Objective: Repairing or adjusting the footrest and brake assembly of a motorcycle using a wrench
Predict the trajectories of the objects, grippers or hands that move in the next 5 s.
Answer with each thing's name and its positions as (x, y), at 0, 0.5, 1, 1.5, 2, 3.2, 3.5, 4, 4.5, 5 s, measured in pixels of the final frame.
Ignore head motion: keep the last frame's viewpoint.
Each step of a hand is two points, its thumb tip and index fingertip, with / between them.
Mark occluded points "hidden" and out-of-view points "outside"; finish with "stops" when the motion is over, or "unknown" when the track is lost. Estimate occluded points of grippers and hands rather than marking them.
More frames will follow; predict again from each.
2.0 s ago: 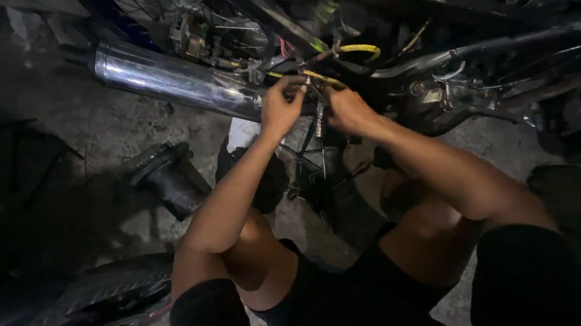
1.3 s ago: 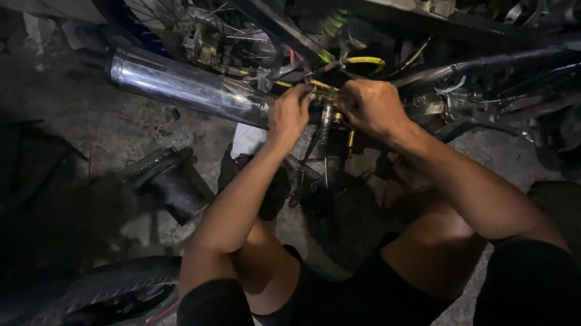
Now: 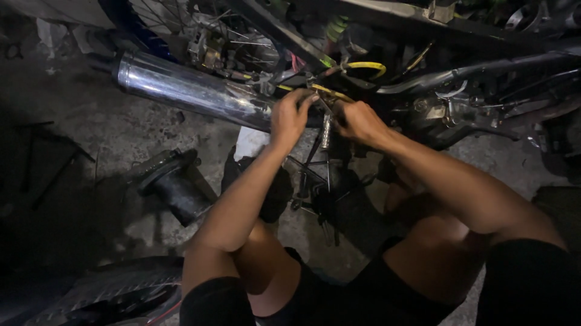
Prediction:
silver combination wrench: (331, 111) (345, 102) (341, 104) (331, 109) (332, 112) (347, 99) (348, 102) (375, 96) (359, 104) (375, 78)
small threaded metal linkage rod: (313, 98) (311, 99) (311, 98) (314, 96) (314, 96) (314, 94) (315, 96) (313, 94) (314, 95) (335, 81)
left hand: (316, 97)/(314, 96) (313, 99)/(310, 95) (314, 101)/(312, 95) (312, 98)/(312, 95) (317, 99)/(314, 96) (317, 88)/(318, 94) (322, 90)/(320, 96) (316, 94)/(312, 93) (318, 93)/(318, 91) (330, 75)/(336, 74)
right hand: (336, 129)/(338, 118) (339, 104)/(339, 99) (343, 119)/(349, 107) (334, 130)/(332, 108) (331, 130)/(335, 112) (336, 101)/(336, 96) (336, 105)/(336, 100) (376, 108)/(377, 103) (362, 115)/(363, 111) (376, 71)/(379, 71)

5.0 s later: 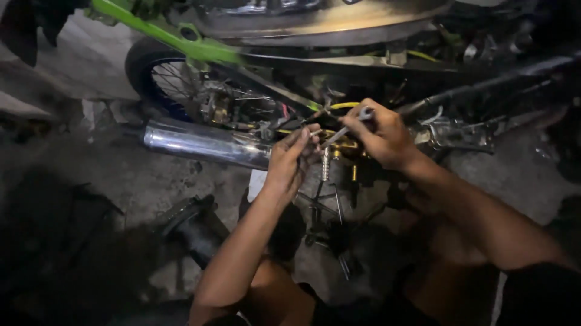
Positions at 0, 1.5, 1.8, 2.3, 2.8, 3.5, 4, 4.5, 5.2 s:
silver combination wrench: (347, 129) (332, 142) (334, 141) (332, 146) (340, 133) (338, 147) (341, 148) (356, 135) (341, 155)
small threaded metal linkage rod: (314, 134) (314, 146) (316, 147) (316, 146) (279, 155) (308, 152) (313, 148) (307, 157) (311, 155)
left hand: (308, 131)/(315, 128) (318, 149)/(315, 149) (321, 152)/(317, 146) (317, 148)/(317, 156) (279, 146)/(286, 144) (311, 154)/(308, 148) (316, 149)/(314, 148) (315, 155)/(315, 151) (313, 157)/(311, 153)
right hand: (347, 124)/(350, 123) (318, 141)/(318, 141) (320, 138)/(323, 147) (319, 143)/(326, 156) (326, 128)/(329, 135) (348, 154)/(347, 141) (350, 154)/(349, 144) (342, 143)/(345, 137) (345, 161)/(341, 157)

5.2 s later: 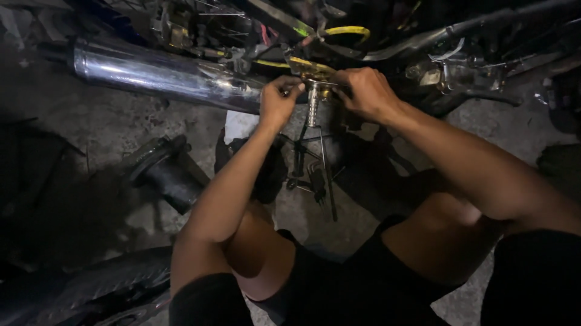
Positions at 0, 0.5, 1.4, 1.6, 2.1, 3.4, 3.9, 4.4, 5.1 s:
silver combination wrench: (335, 84) (329, 84) (322, 70) (325, 71) (319, 76) (316, 54) (330, 42) (337, 22) (302, 22)
small threaded metal linkage rod: (300, 84) (298, 84) (296, 81) (296, 82) (302, 81) (280, 76) (291, 68) (297, 64) (280, 51)
left hand: (302, 86)/(300, 82) (303, 84)/(300, 81) (300, 86)/(298, 85) (300, 81)/(300, 94) (301, 82)/(303, 87) (276, 74)/(275, 61) (283, 72)/(274, 50) (297, 70)/(287, 57) (281, 55)/(273, 46)
right hand: (340, 92)/(335, 87) (335, 90)/(330, 85) (317, 74)/(320, 55) (326, 56)/(333, 40) (325, 76)/(324, 75) (328, 43)/(331, 33) (336, 29)/(345, 15) (338, 15)/(330, 3) (304, 26)/(298, 1)

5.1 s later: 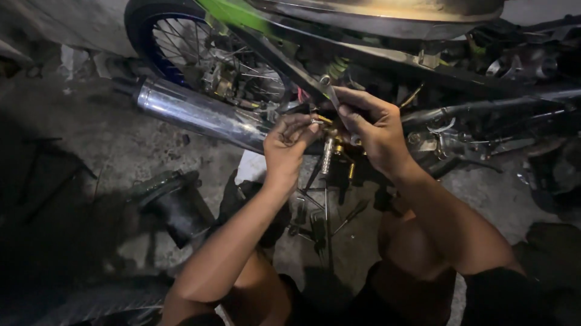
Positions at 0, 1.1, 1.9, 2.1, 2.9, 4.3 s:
silver combination wrench: (339, 106) (398, 92) (388, 85) (386, 89) (386, 85) (364, 107)
small threaded metal linkage rod: (313, 122) (326, 120) (321, 116) (321, 116) (321, 115) (317, 119)
left hand: (314, 125)/(308, 117) (334, 122)/(322, 115) (321, 123)/(313, 118) (322, 121)/(314, 118) (322, 120)/(313, 116) (317, 123)/(311, 115)
right hand: (339, 109)/(337, 92) (408, 94)/(432, 92) (419, 88)/(428, 94) (423, 89)/(429, 96) (426, 88)/(427, 98) (362, 104)/(360, 99)

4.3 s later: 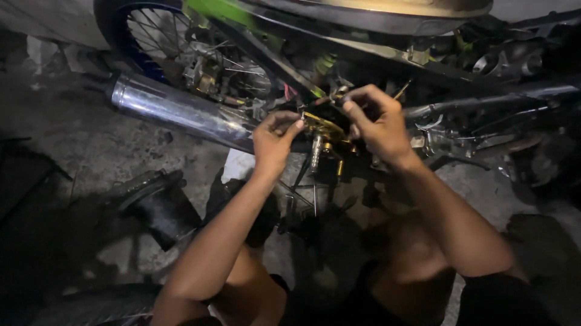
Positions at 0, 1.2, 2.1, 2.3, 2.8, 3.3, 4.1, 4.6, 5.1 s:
silver combination wrench: (349, 107) (342, 152) (340, 156) (339, 156) (340, 156) (330, 136) stops
left hand: (301, 123)/(295, 115) (299, 129)/(299, 124) (301, 129)/(296, 127) (304, 130)/(298, 130) (300, 129)/(298, 130) (303, 127)/(300, 123) stops
right hand: (346, 104)/(344, 98) (339, 156)/(334, 152) (335, 161)/(329, 156) (333, 162)/(329, 152) (332, 162)/(329, 153) (329, 146)/(330, 139) (326, 143)/(326, 137) (326, 144)/(327, 136) (334, 147)/(330, 137)

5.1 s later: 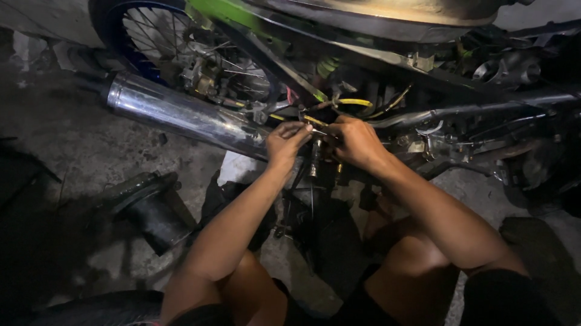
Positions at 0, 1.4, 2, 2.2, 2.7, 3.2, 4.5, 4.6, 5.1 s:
right hand: (336, 148)/(332, 138) (331, 147)/(327, 135) (328, 144)/(325, 134) (327, 140)/(325, 134) (329, 147)/(325, 139) (330, 151)/(325, 142) (330, 134)/(330, 128) (330, 141)/(330, 128) (326, 146)/(320, 132)

